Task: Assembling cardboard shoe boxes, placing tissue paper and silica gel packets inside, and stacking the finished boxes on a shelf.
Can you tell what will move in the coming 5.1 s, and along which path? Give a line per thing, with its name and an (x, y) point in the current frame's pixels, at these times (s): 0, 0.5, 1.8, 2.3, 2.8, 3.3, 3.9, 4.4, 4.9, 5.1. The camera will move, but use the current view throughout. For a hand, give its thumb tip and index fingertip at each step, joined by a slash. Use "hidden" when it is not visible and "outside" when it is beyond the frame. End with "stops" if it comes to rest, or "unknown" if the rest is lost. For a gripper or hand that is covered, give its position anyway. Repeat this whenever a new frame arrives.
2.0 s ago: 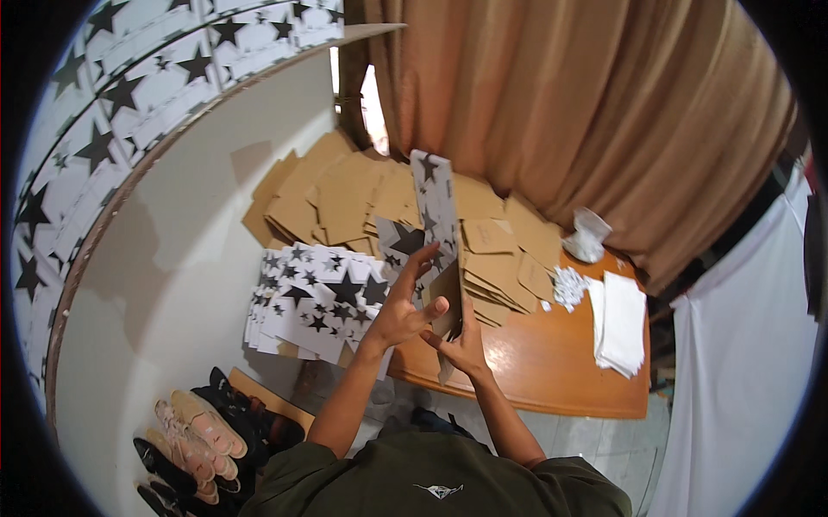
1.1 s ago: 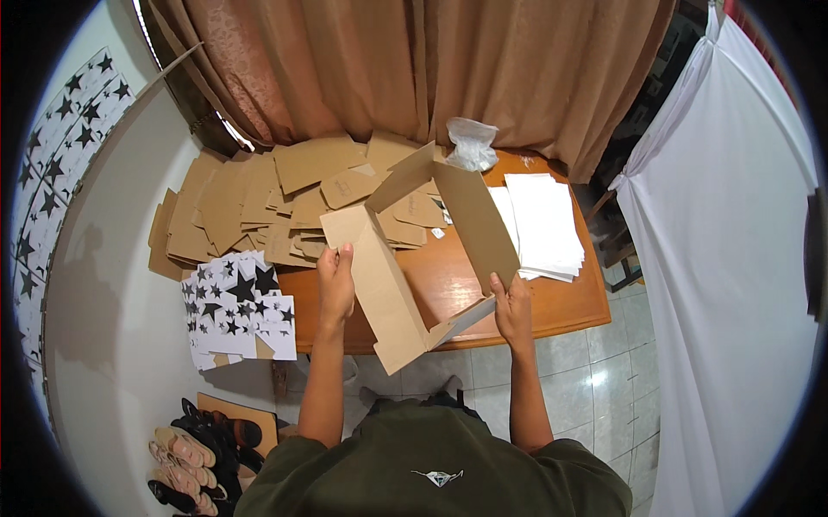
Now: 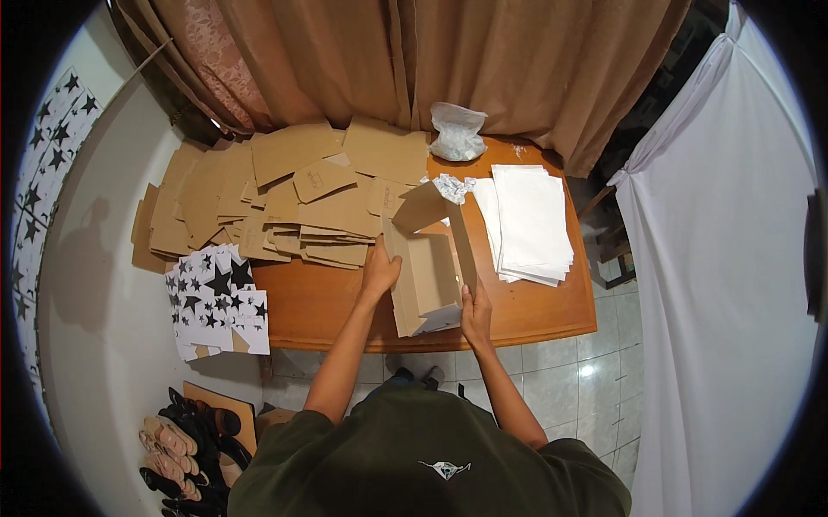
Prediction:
star-patterned shoe box: (428, 261) (430, 264) (446, 267) (448, 267) (446, 266) (441, 271) (449, 274) (446, 275) (452, 275) (454, 276)
left hand: (396, 258)/(382, 233) (420, 266)/(406, 236) (448, 261)/(431, 235) (453, 266)/(433, 238) (441, 286)/(452, 275) (442, 296)/(442, 289) (447, 297)/(450, 289) (445, 259)/(442, 239) (461, 264)/(444, 235) (464, 264)/(445, 236)
right hand: (469, 287)/(472, 270) (451, 292)/(455, 269) (465, 311)/(471, 305) (466, 326)/(471, 321) (466, 309)/(472, 298) (458, 299)/(471, 296) (456, 301)/(474, 293) (452, 300)/(485, 275) (470, 221)/(473, 197) (469, 216)/(458, 204)

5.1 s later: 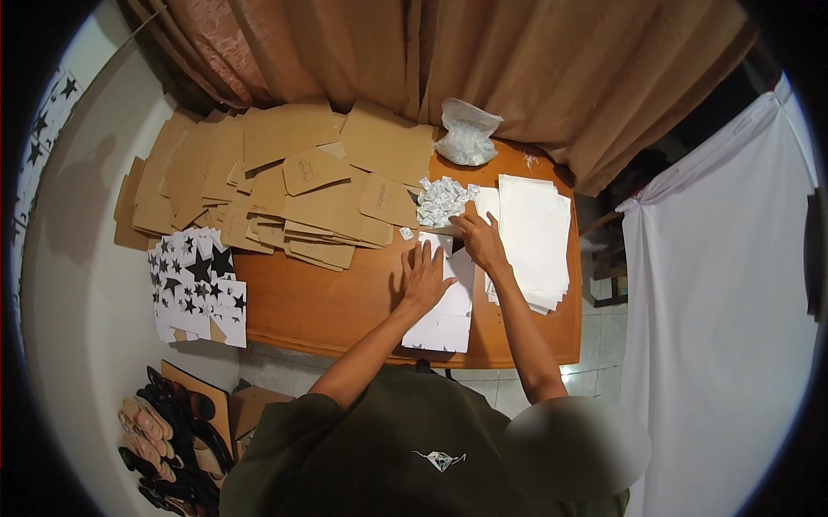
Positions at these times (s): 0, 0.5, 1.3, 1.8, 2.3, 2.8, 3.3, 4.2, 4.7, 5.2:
star-patterned shoe box: (440, 292) (439, 296) (440, 291) (430, 288) (421, 285) (424, 255) (428, 261) (423, 269) stops
left hand: (452, 279)/(436, 247) (451, 279)/(436, 248) (450, 283)/(424, 256) (445, 285)/(424, 255) (430, 288)/(396, 250) (351, 248)/(355, 231) (376, 289)/(366, 265) (379, 308)/(366, 276) (373, 301)/(367, 280) (370, 302)/(367, 280)
right hand: (464, 230)/(454, 216) (459, 263)/(449, 260) (464, 277)/(482, 250) (448, 285)/(462, 262) (446, 295)/(448, 289) (443, 282)/(447, 261) (436, 313)/(427, 302) (444, 316)/(481, 283) (447, 313)/(475, 287) (450, 311)/(475, 288)

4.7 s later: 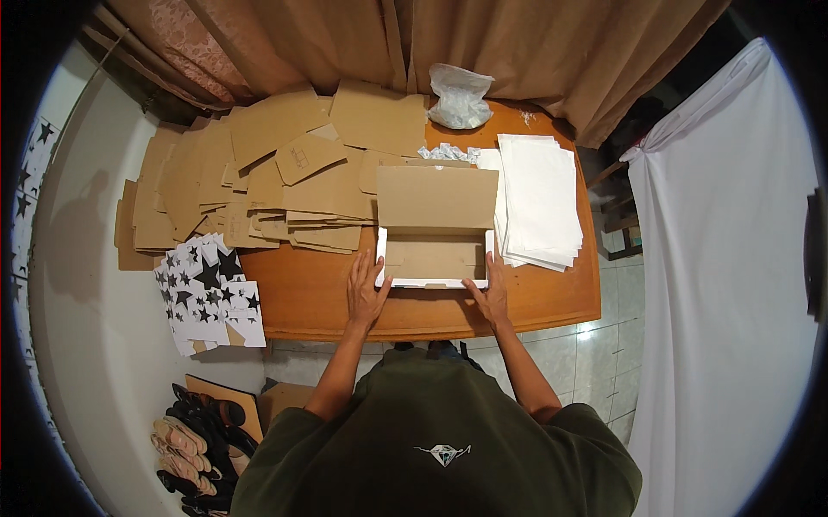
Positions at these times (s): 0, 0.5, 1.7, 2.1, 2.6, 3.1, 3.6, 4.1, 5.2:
white tissue paper sheet: (540, 199) (540, 199) (547, 199) (544, 192) (570, 202) (551, 208) (524, 214) (452, 238) (435, 244)
left hand: (387, 278)/(379, 257) (384, 280)/(379, 258) (533, 238)/(529, 219) (531, 241)/(529, 225) (545, 223)/(556, 215) (499, 228)/(468, 197) (398, 234)/(408, 238) (380, 249)/(373, 233) (414, 267)/(422, 234)
right hand: (465, 281)/(490, 251) (467, 278)/(490, 251) (547, 237)/(557, 216) (540, 239)/(549, 223) (594, 204)/(576, 208) (573, 204)/(564, 193) (553, 237)/(547, 218) (518, 253)/(524, 238) (457, 263)/(448, 231)

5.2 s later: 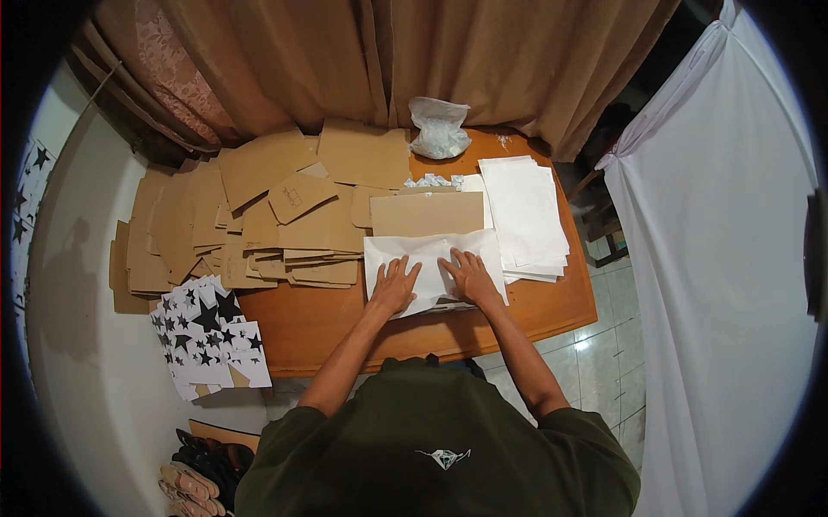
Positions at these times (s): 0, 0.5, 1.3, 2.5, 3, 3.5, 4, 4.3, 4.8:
star-patterned shoe box: (428, 227) (428, 227) (428, 227) (377, 281) (357, 288) stops
white tissue paper sheet: (433, 269) (433, 286) (432, 291) (362, 311) stops
left hand: (413, 296)/(418, 263) (415, 306)/(420, 271) (414, 313)/(422, 277) (335, 322)/(325, 307) (329, 332)/(313, 319) (425, 260)/(415, 245) (429, 242)/(423, 237) (433, 243)/(428, 239) (438, 246)/(433, 246)
right hand: (454, 288)/(442, 257) (451, 285)/(438, 267) (449, 293)/(435, 274) (437, 286)/(441, 268) (418, 285)/(422, 270) (446, 257)/(452, 242) (440, 236)/(445, 226) (435, 240)/(440, 230) (440, 247)/(443, 246)

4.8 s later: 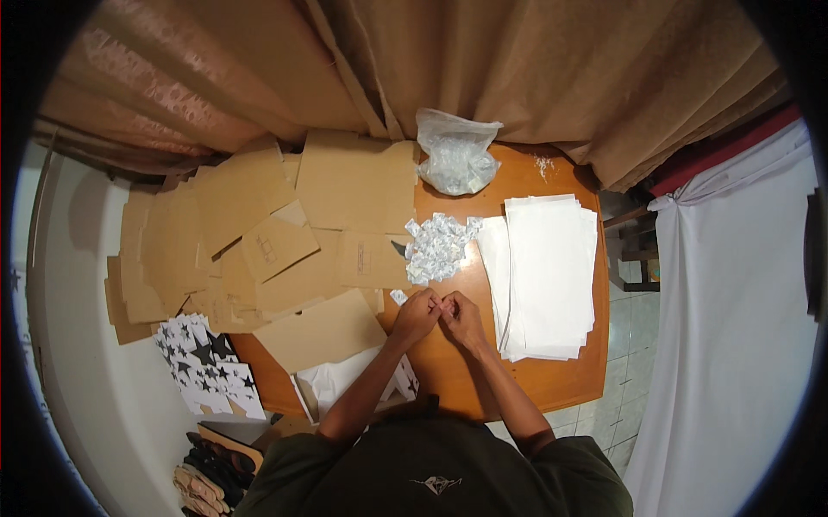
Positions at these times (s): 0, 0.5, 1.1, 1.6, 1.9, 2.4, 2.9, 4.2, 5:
star-patterned shoe box: (336, 359) (336, 359) (336, 359) (336, 362) (330, 388) (343, 395) (353, 378) (356, 372) (357, 372)
small silica gel packet: (440, 302) (399, 350) (352, 386) (352, 386) (352, 386) hidden hidden hidden hidden
left hand: (440, 305)/(435, 303) (393, 351)/(390, 350) (327, 370)/(320, 361) (289, 318)/(283, 302) (294, 359)/(291, 350) (336, 415)/(332, 407) (349, 406)/(352, 400) (365, 401)/(363, 399) (366, 401)/(363, 399)
right hand: (441, 308)/(446, 306) (402, 351)/(402, 345) (350, 359)/(348, 348) (327, 306)/(310, 286) (325, 349)/(319, 337) (366, 403)/(364, 393) (380, 397)/(374, 392) stops

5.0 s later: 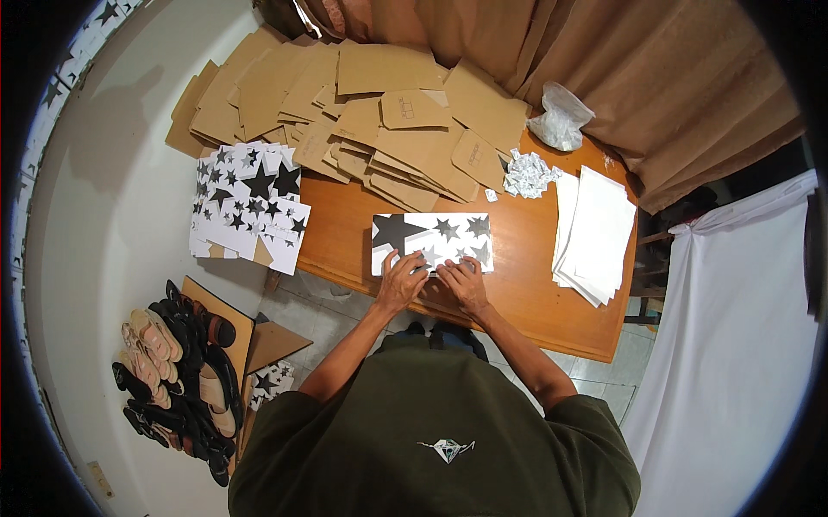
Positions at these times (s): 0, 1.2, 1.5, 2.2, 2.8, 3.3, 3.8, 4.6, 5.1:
star-patterned shoe box: (432, 244) (431, 243) (429, 240) (421, 243) (418, 291) (318, 448) outside hidden hidden
left hand: (425, 279)/(424, 275) (429, 276)/(433, 267) (429, 274)/(432, 263) (490, 294)/(453, 276) (438, 327)/(398, 325) (360, 465)/(327, 479) outside unknown
right hand: (441, 283)/(439, 270) (439, 275)/(439, 263) (439, 274)/(439, 260) (475, 234)/(479, 204) (461, 313)/(452, 259) (372, 437)/(329, 412) outside unknown

